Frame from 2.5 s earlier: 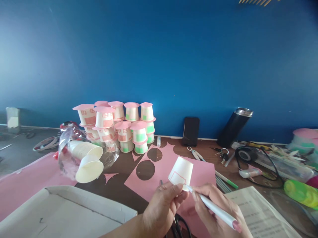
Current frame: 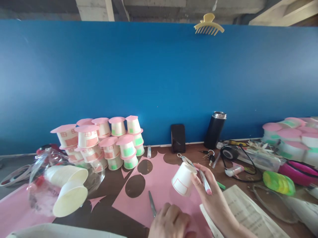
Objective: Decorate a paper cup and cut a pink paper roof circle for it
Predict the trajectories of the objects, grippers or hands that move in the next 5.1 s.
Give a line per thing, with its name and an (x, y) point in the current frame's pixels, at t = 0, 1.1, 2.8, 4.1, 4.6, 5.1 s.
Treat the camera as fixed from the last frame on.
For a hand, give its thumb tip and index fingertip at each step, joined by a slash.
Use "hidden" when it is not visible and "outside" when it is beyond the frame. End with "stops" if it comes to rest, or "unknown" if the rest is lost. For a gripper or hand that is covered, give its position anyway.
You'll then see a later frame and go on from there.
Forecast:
white paper cup with pink door drawing: (184, 178) (183, 183) (178, 185) (189, 183) (175, 185) (171, 182)
white marker with pink end: (204, 180) (202, 182) hidden (209, 178) (218, 193) (213, 202)
translucent pink marker cap: (191, 234) (189, 228) (180, 202) hidden hidden hidden
left hand: (185, 228)/(186, 220) (182, 227)/(184, 228) (178, 207)/(181, 203) (186, 216)/(184, 210) (174, 197)/(170, 203) (170, 192)/(167, 196)

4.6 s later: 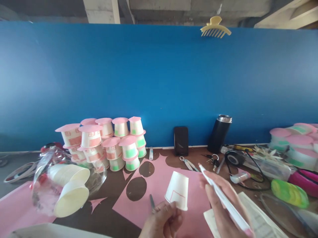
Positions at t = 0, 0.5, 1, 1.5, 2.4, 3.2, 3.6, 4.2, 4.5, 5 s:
white marker with pink end: (225, 201) (219, 211) (214, 222) (214, 220) (210, 219) (209, 219) (209, 215) (212, 214) stops
left hand: (177, 202)/(173, 209) (172, 197)/(170, 201) (171, 198)/(171, 199) (172, 199)/(173, 202) stops

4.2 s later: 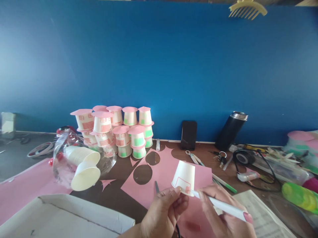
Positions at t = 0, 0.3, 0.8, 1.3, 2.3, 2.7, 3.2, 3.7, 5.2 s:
left hand: (180, 187)/(180, 191) (179, 187)/(180, 191) (180, 188)/(181, 192) (181, 189)/(184, 194) (182, 189)/(186, 196) (182, 189)/(187, 196) (186, 192)/(190, 198) (188, 194)/(193, 204) (189, 196)/(192, 208)
right hand: (203, 196)/(200, 198) (203, 194)/(199, 196) (202, 195)/(198, 193) (201, 197)/(197, 193) (199, 198)/(195, 195) (199, 198)/(194, 194) (198, 198)/(194, 194) (199, 200)/(193, 195) (202, 197)/(198, 195)

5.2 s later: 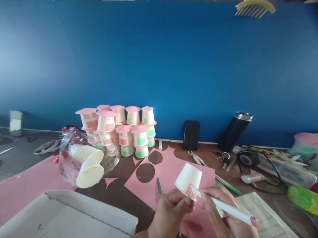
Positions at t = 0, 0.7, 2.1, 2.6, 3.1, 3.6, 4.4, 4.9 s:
left hand: (192, 196)/(195, 208) (192, 194)/(196, 205) (193, 193)/(196, 206) (191, 194)/(196, 205) (191, 194)/(195, 205) (187, 192)/(192, 201) stops
right hand: (205, 197)/(202, 195) (205, 195)/(201, 196) (206, 195)/(204, 200) (202, 200)/(200, 202) (202, 199)/(199, 200) (203, 199)/(201, 203) (203, 198)/(200, 200) (205, 197)/(201, 199)

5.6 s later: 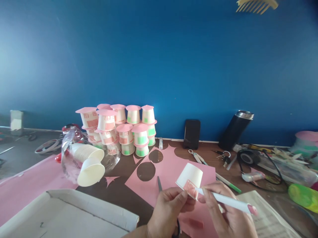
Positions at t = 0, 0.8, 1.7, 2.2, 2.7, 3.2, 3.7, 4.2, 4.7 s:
white paper cup with pink door drawing: (190, 179) (190, 178) (191, 179) (193, 182) (195, 185) stops
left hand: (188, 189)/(194, 197) (186, 187)/(190, 195) (187, 188)/(190, 195) (190, 191)/(194, 200) (192, 195)/(196, 206) (192, 194)/(196, 206) (193, 194)/(196, 207) (194, 196)/(197, 209) (190, 192)/(194, 206)

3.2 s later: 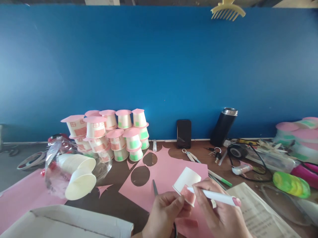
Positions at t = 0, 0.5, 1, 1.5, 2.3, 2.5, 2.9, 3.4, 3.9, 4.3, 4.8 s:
left hand: (184, 194)/(188, 205) (184, 193)/(189, 206) (185, 195)/(190, 207) (182, 192)/(187, 205) (185, 195)/(189, 208) (185, 195)/(189, 208) (180, 189)/(185, 201) (178, 188)/(184, 198) (177, 188)/(182, 197) (174, 187)/(179, 195) (174, 187)/(178, 195)

